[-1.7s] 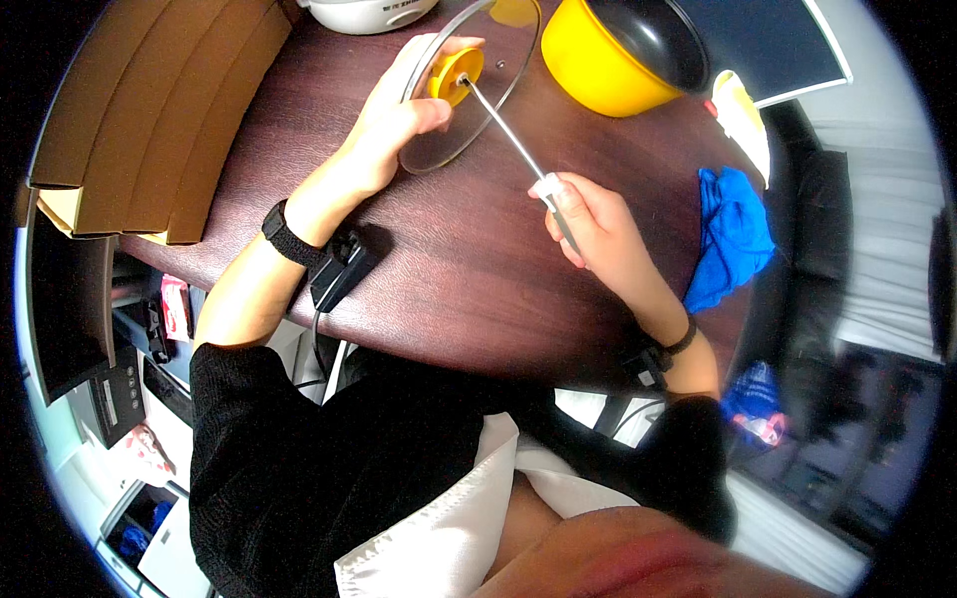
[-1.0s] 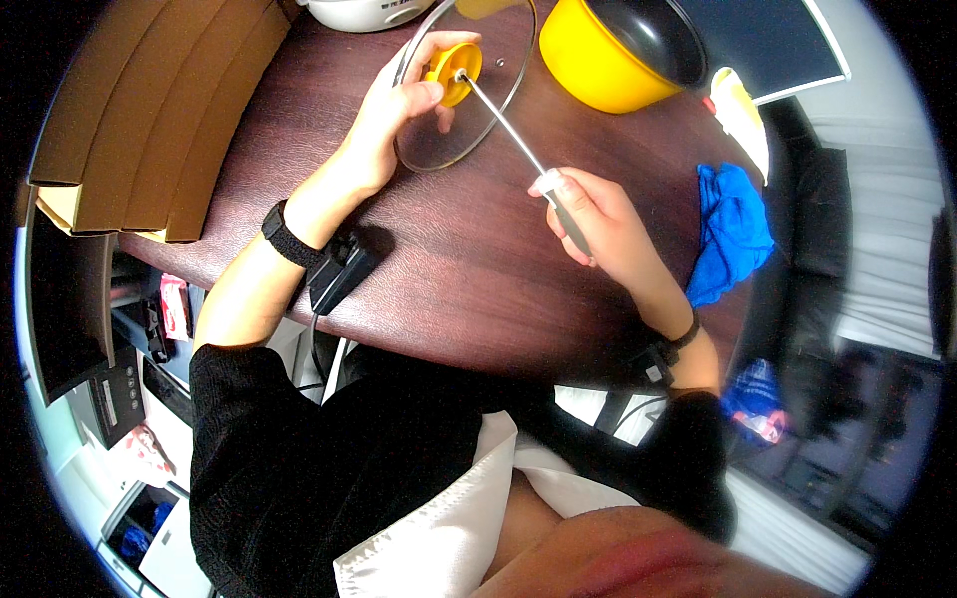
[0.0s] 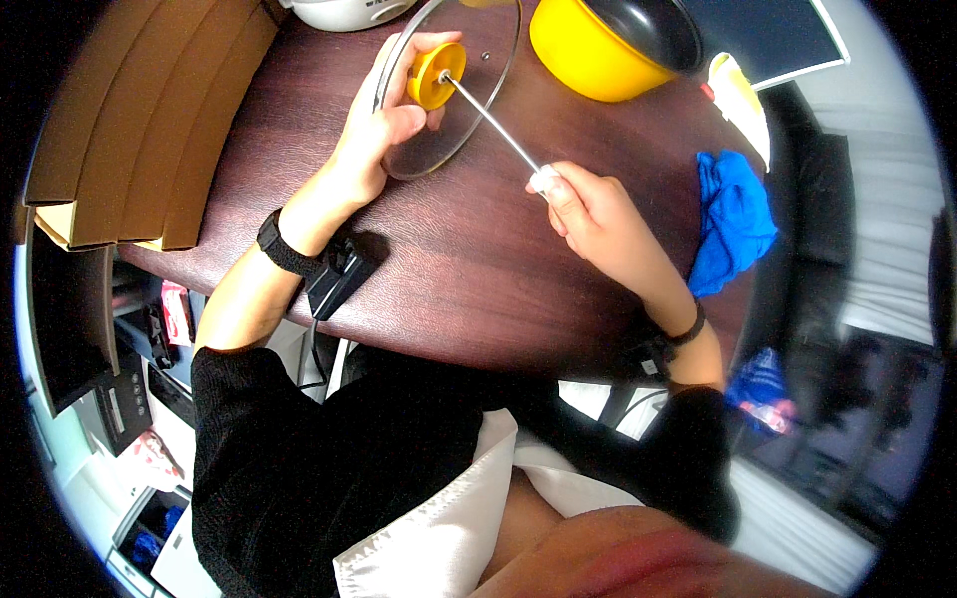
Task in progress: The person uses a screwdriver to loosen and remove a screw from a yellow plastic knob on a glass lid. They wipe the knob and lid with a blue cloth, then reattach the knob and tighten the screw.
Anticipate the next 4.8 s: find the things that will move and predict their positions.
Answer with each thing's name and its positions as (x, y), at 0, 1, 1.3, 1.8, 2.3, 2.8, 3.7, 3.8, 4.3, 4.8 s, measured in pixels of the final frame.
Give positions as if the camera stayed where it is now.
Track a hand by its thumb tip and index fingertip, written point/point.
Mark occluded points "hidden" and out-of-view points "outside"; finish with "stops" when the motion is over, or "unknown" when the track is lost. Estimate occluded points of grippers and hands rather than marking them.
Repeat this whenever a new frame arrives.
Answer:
screwdriver with grey and white handle: (529, 163) (530, 156) (531, 157) (543, 160) (543, 164) (541, 160) (551, 163) (552, 165) (545, 171) (539, 177)
left hand: (422, 116)/(458, 40) (406, 95)/(453, 28) (407, 92)/(456, 25) (430, 101)/(460, 31) (436, 142)/(459, 39) (428, 156)/(455, 40) (406, 83)/(463, 28) (399, 80)/(465, 28) (389, 88)/(455, 20) (440, 145)/(434, 24)
right hand: (542, 184)/(540, 192) (546, 169)/(534, 201) (551, 169)/(544, 213) (556, 173)/(560, 215) (558, 176)/(557, 206) (545, 181)/(566, 197) (572, 162)/(556, 216) (578, 162)/(559, 223) (572, 167)/(554, 232) (560, 175)/(547, 233)

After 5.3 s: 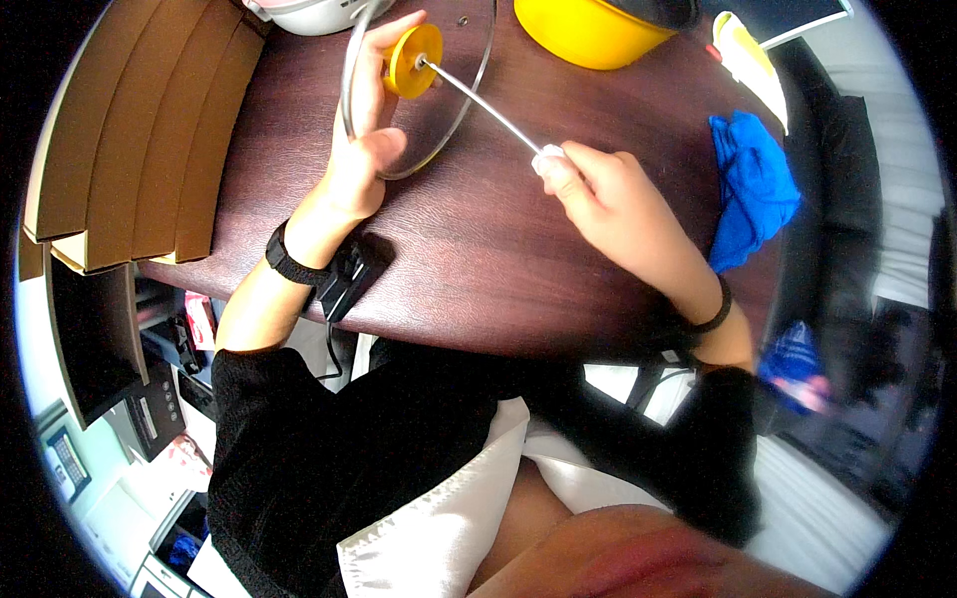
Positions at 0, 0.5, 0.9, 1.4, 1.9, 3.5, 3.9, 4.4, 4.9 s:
screwdriver with grey and white handle: (534, 148) (532, 124) (516, 149) (550, 124) (553, 117) (564, 111) (561, 115) (538, 132) (528, 141)
left hand: (409, 135)/(416, 17) (387, 109)/(402, 2) (407, 133)/(395, 11) (388, 104)/(416, 8) (374, 90)/(429, 13) (366, 82)/(442, 19) (374, 97)/(433, 14) (389, 133)/(429, 16) (385, 133)/(422, 15)
right hand: (540, 164)/(557, 180) (542, 150)/(554, 145) (536, 156)/(514, 198) (563, 161)/(576, 153) (570, 153)/(588, 129) (574, 149)/(597, 116) (577, 151)/(596, 123) (551, 157)/(561, 153) (540, 160)/(537, 181)

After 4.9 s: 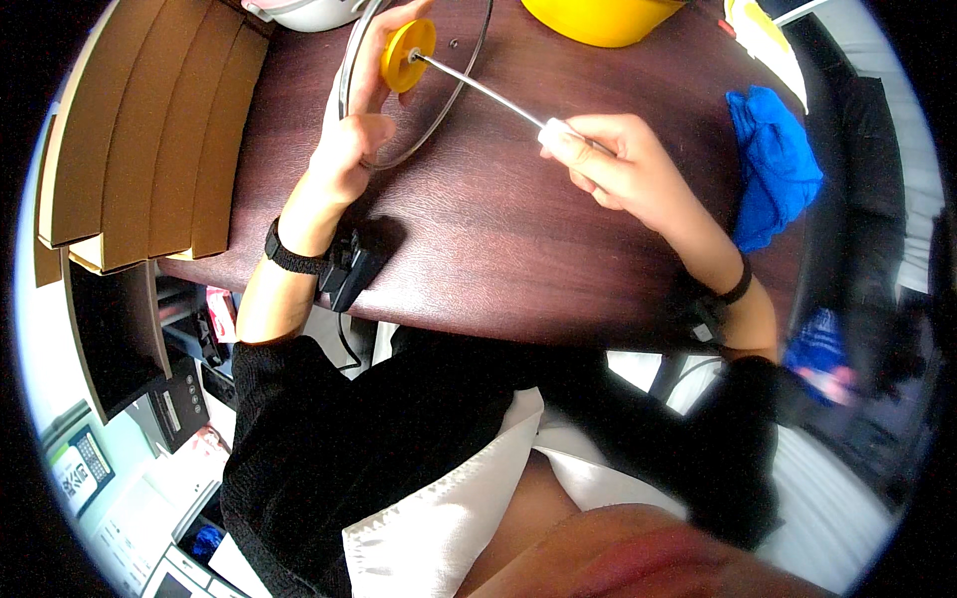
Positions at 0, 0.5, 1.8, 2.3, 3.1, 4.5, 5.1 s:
glass lid with yellow knob: (413, 60) (417, 59) (415, 62) (394, 45) (398, 45) (401, 49) (406, 51)
screwdriver with grey and white handle: (535, 121) (524, 140) (550, 102) (566, 91) (549, 126) (535, 135) (537, 138)
left hand: (383, 120)/(416, 2) (403, 126)/(422, 5) (400, 121)/(419, 10) (355, 82)/outside (323, 83)/outside (339, 84)/outside (373, 106)/outside
right hand: (548, 140)/(548, 162) (545, 144)/(529, 188) (566, 134)/(594, 117) (586, 114)/(602, 132) (585, 116)/(565, 182) (572, 131)/(554, 191) (565, 138)/(558, 195)

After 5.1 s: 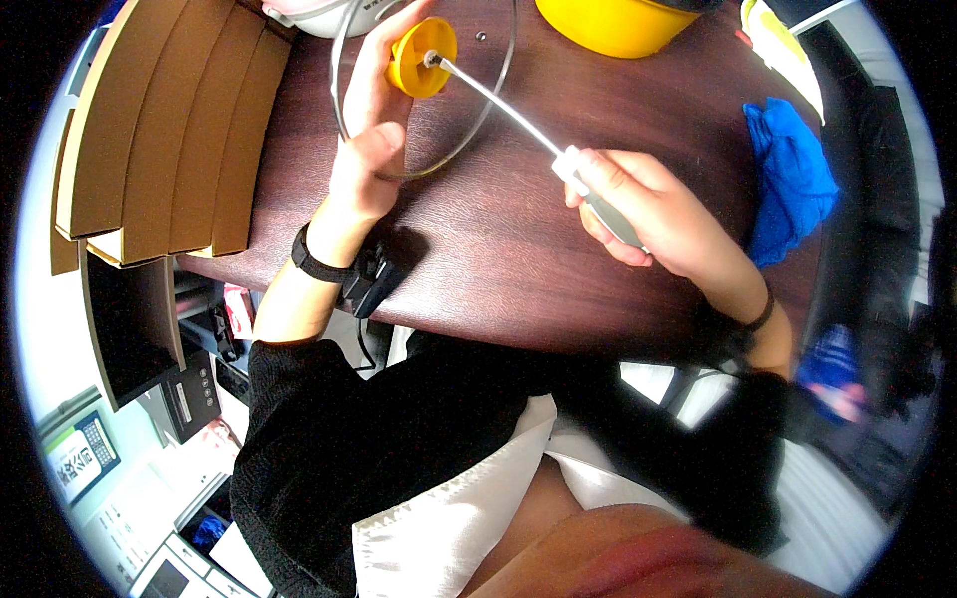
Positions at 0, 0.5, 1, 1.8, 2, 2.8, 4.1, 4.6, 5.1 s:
screwdriver with grey and white handle: (553, 149) (554, 140) (567, 130) (555, 146) (556, 146) (579, 117) (543, 146) (542, 156) (553, 137)
left hand: (392, 118)/(416, 2) (419, 144)/(423, 11) (414, 128)/(423, 6) (407, 131)/(411, 2) (410, 132)/(412, 2) (429, 133)/(418, 1) (385, 114)/(409, 6) (434, 143)/(422, 7) (426, 131)/(428, 10)
right hand: (581, 151)/(573, 207) (565, 168)/(594, 178) (588, 149)/(597, 174) (589, 140)/(578, 201) (588, 141)/(578, 201) (593, 144)/(625, 153) (570, 147)/(565, 205) (564, 155)/(563, 218) (565, 164)/(586, 163)

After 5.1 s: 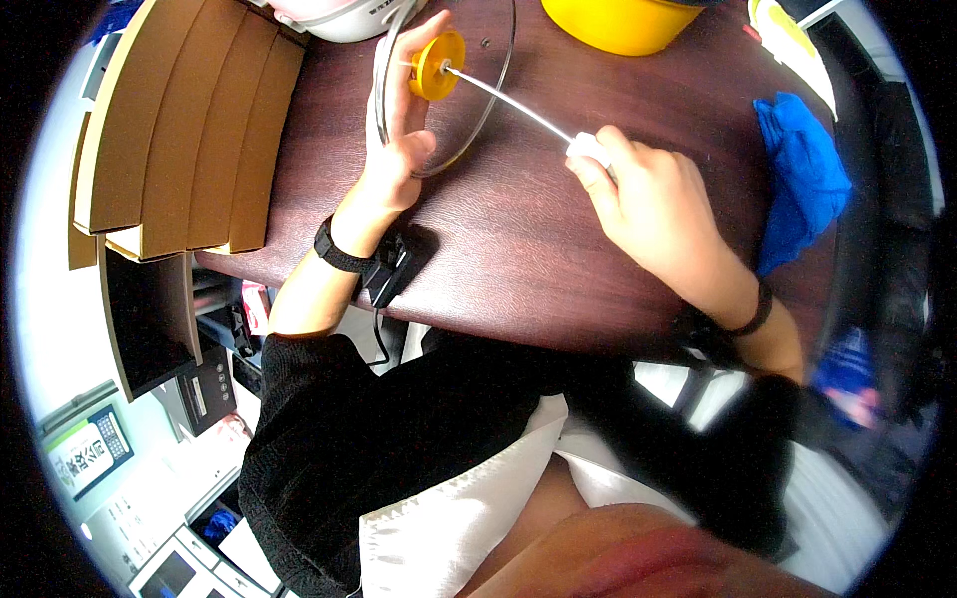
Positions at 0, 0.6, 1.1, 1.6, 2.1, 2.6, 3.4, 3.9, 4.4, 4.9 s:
screwdriver with grey and white handle: (561, 135) (561, 141) (564, 147) (568, 122) (561, 142) (556, 145) (576, 112) (567, 141) (561, 144) (560, 150)
left hand: (434, 130)/(434, 14) (423, 124)/(432, 11) (433, 133)/(430, 7) (410, 117)/(431, 7) (412, 118)/(426, 8) (418, 127)/(431, 6) (395, 120)/(441, 11) (395, 116)/outside (417, 124)/(413, 1) (419, 138)/(408, 1)
right hand: (573, 161)/(595, 160) (577, 149)/(590, 197) (589, 138)/(591, 209) (581, 151)/(618, 153) (587, 135)/(583, 197) (584, 139)/(579, 203) (592, 148)/(633, 146) (595, 133)/(593, 199) (591, 137)/(589, 209) (593, 141)/(586, 218)

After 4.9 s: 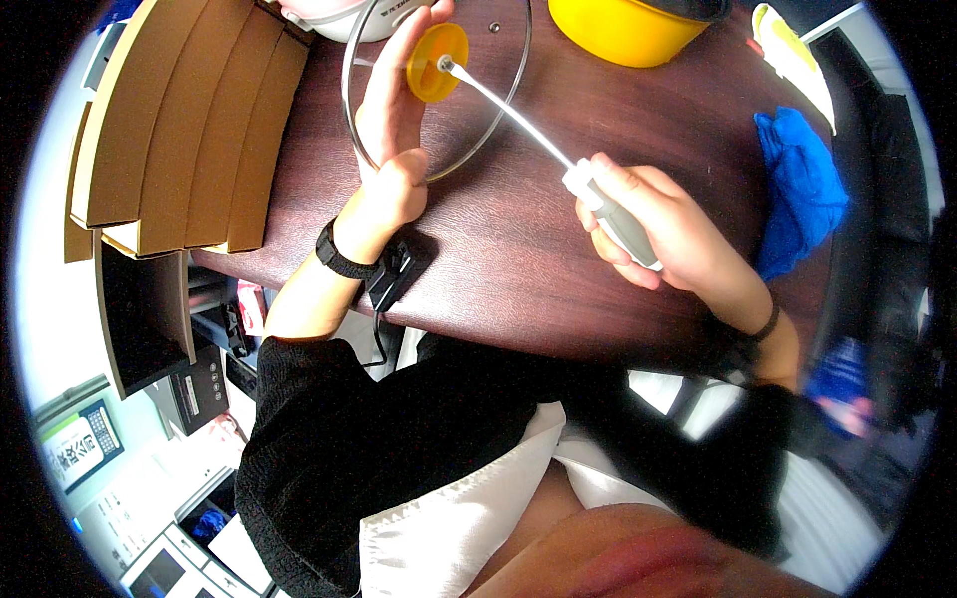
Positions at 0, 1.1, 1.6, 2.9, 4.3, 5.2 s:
glass lid with yellow knob: (438, 67) (445, 69) (455, 71) (446, 70) (482, 88) (498, 96)
screwdriver with grey and white handle: (565, 161) (566, 161) (585, 126) (561, 154) (570, 178) (577, 192)
left hand: (431, 146)/(421, 5) (436, 153)/(430, 9) (434, 122)/(449, 12) (438, 147)/(438, 8) (456, 169)/(477, 29) (467, 178)/(495, 44)
right hand: (598, 153)/(588, 229) (595, 155)/(591, 229) (596, 157)/(632, 158) (579, 157)/(588, 213) (556, 145)/(578, 203) (552, 149)/(559, 194)

